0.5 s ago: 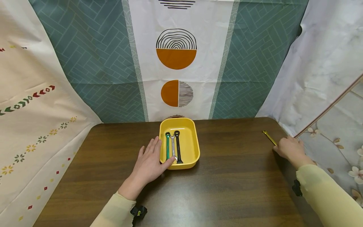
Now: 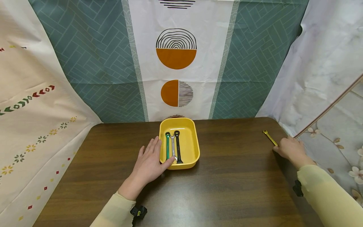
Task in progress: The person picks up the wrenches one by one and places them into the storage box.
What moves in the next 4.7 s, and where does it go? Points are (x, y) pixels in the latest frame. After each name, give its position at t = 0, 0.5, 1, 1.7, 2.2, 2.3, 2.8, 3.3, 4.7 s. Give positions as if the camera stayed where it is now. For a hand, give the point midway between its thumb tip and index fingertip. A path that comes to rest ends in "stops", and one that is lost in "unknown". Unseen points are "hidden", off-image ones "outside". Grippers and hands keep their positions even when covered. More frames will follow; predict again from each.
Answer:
gold wrench: (271, 139) (271, 139) (269, 138) (264, 137) (257, 135) (255, 135) (249, 133) (244, 132) (228, 131)
right hand: (279, 151) (279, 151) (275, 149) (267, 146) (261, 145) (260, 145) (254, 144) (249, 144) (231, 143)

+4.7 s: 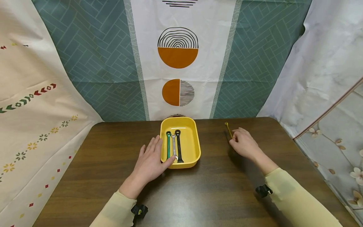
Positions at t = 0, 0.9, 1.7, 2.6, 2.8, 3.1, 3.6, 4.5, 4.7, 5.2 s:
gold wrench: (229, 131) (220, 130) (209, 128) (198, 129) (195, 128) (191, 130) (188, 132) (185, 136) (184, 138) (184, 140)
right hand: (232, 142) (223, 142) (211, 141) (200, 141) (198, 141) (194, 142) (191, 145) (188, 148) stops

